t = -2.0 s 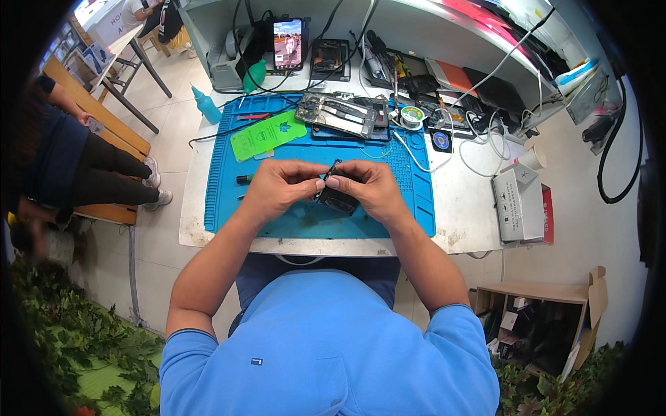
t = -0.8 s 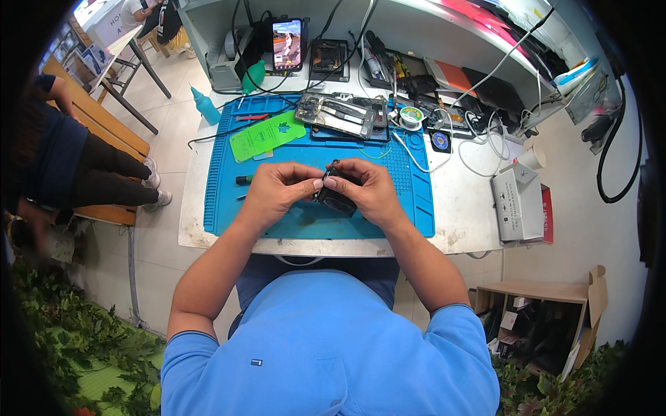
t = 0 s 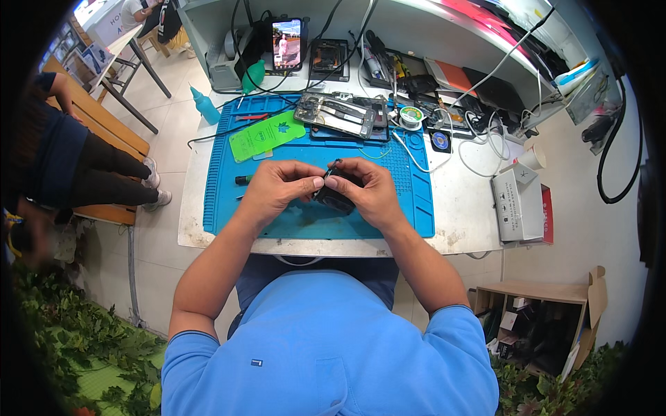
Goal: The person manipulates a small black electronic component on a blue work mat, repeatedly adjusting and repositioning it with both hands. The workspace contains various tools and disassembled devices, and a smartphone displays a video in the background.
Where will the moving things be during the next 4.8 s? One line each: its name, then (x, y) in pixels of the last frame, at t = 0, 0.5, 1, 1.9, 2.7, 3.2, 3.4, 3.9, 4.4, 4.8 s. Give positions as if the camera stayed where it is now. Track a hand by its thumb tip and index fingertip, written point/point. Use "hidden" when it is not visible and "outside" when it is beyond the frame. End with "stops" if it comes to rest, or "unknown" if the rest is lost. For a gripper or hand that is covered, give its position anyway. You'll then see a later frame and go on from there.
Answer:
left hand: (321, 182)/(322, 175) (322, 179)/(323, 174) (319, 177)/(321, 176) (319, 175)/(321, 179) (316, 175)/(315, 182) (316, 173)/(317, 174) (311, 170)/(315, 173) (311, 178)/(312, 168) (314, 175)/(316, 173) (317, 180)/(319, 176)

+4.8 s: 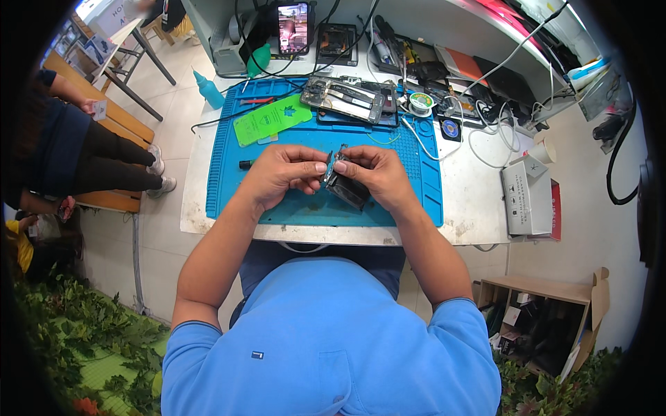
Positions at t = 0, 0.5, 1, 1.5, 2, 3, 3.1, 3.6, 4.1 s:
narrow black and teal circuit strip: (328, 163) (329, 170) (329, 168) (329, 168) (317, 154) (324, 168) (324, 168) (323, 166) (320, 160)

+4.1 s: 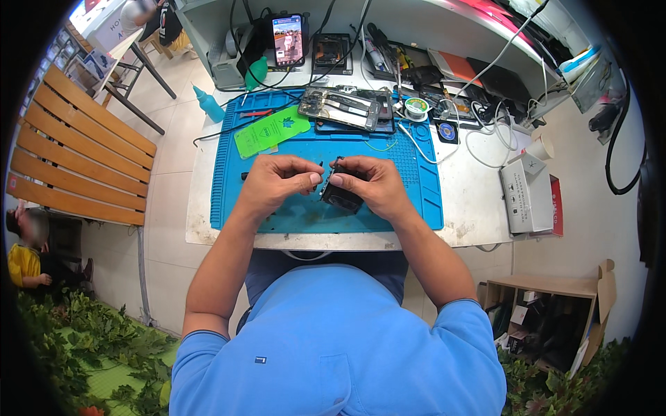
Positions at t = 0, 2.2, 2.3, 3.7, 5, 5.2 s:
left hand: (318, 178)/(318, 170) (314, 178)/(319, 162) (314, 177)/(319, 161) (331, 172)/(330, 167) stops

